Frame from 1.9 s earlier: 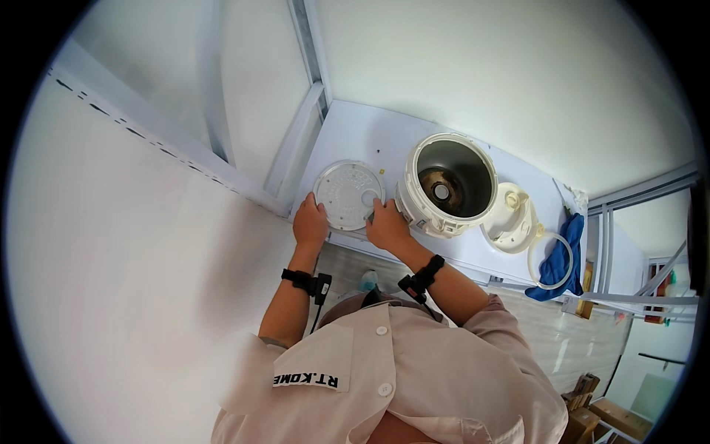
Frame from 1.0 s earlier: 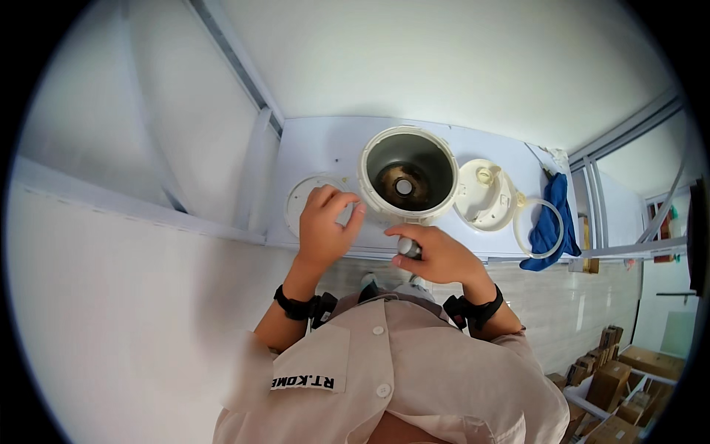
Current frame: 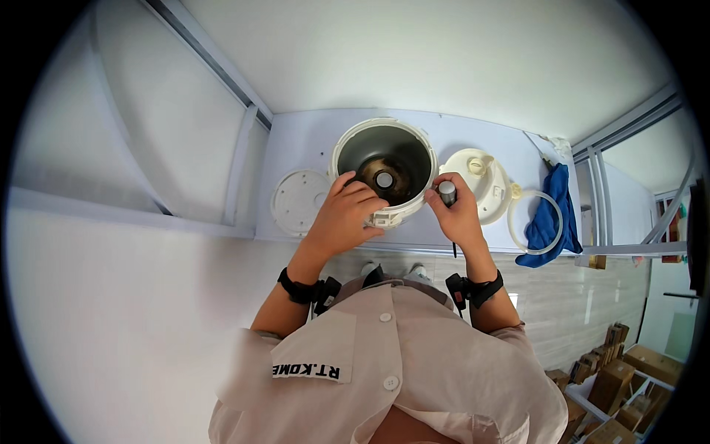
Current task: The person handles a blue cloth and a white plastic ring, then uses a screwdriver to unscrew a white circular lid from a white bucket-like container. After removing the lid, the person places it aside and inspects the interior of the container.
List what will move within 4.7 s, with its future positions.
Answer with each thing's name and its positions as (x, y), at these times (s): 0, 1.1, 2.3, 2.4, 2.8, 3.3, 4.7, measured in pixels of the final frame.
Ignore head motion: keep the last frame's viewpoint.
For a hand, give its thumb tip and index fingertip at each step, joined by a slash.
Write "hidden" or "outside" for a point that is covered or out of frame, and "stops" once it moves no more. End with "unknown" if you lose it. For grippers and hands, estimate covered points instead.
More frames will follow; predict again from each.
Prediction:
gray-handled screwdriver: (447, 192) (443, 164) (386, 259) (381, 261) (407, 243) (405, 241) (430, 222)
white plastic lid frame ring: (384, 165) (384, 164) (330, 190) (329, 190) (306, 162) (303, 155) (297, 161)
white rice cooker body: (384, 172) (384, 170) (372, 161) stops
left hand: (380, 233)/(383, 209) (374, 233)/(378, 211) (345, 211)/(319, 188) (342, 213)/(322, 191) (324, 197)/(314, 171) (322, 187)/(316, 166) (389, 248)/(387, 244)
right hand: (426, 194)/(433, 186) (431, 169)/(437, 143) (381, 244)/(377, 226) (377, 246)/(372, 227) (383, 228)/(373, 200) (391, 221)/(389, 199) (432, 225)/(447, 213)

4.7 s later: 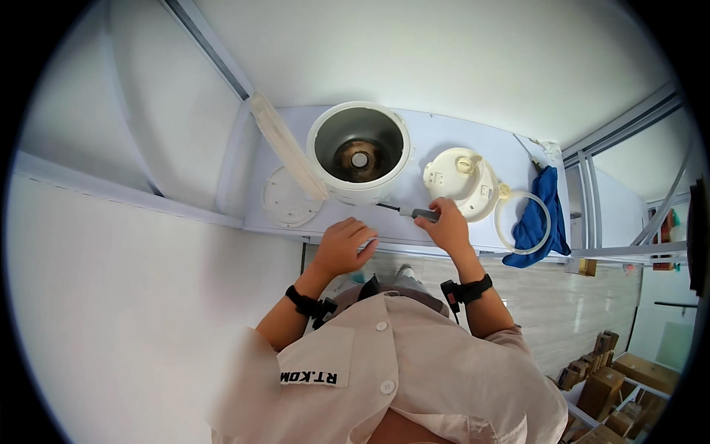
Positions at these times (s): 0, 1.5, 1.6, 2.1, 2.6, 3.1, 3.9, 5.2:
gray-handled screwdriver: (414, 212) (436, 217) (436, 217) (436, 217) (436, 217) (436, 217) (436, 217) hidden
translucent sealing ring: (522, 222) (529, 223) (531, 222) (567, 195) (519, 197) (472, 181) (436, 188) (225, 158)
left hand: (374, 241)/(372, 237) (439, 222)/(442, 213) (437, 222)/(440, 213) (439, 216)/(443, 208) (433, 185)/(419, 155) (394, 196)/(393, 189) (380, 221)/(379, 202) (293, 159)/(301, 146)
right hand: (419, 221)/(433, 210) (499, 230)/(500, 229) (505, 226)/(506, 225) (561, 205)/(561, 199) (523, 198)/(518, 192) (496, 169)/(485, 160) (485, 157)/(484, 151) (308, 144)/(304, 138)

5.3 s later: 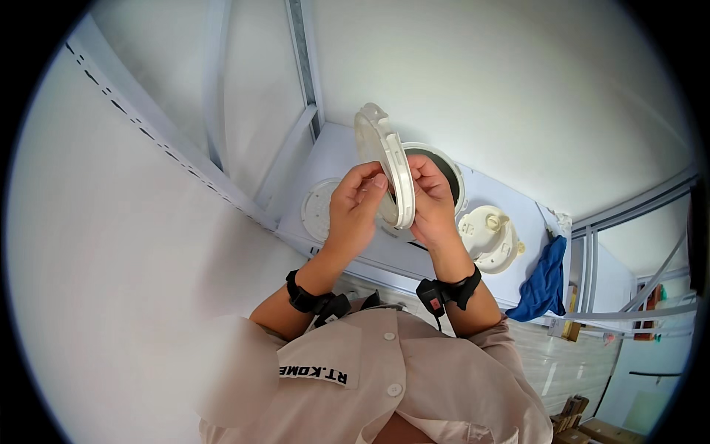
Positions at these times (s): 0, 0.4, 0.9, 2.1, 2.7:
left hand: (380, 178)/(384, 166) (380, 179)/(388, 164) (386, 184)/(382, 161) (386, 187)/(385, 168) (411, 194)/(402, 167)
right hand: (403, 172)/(399, 164) (414, 168)/(403, 158) (405, 161)/(399, 153) (408, 170)/(395, 154) (422, 168)/(414, 152)

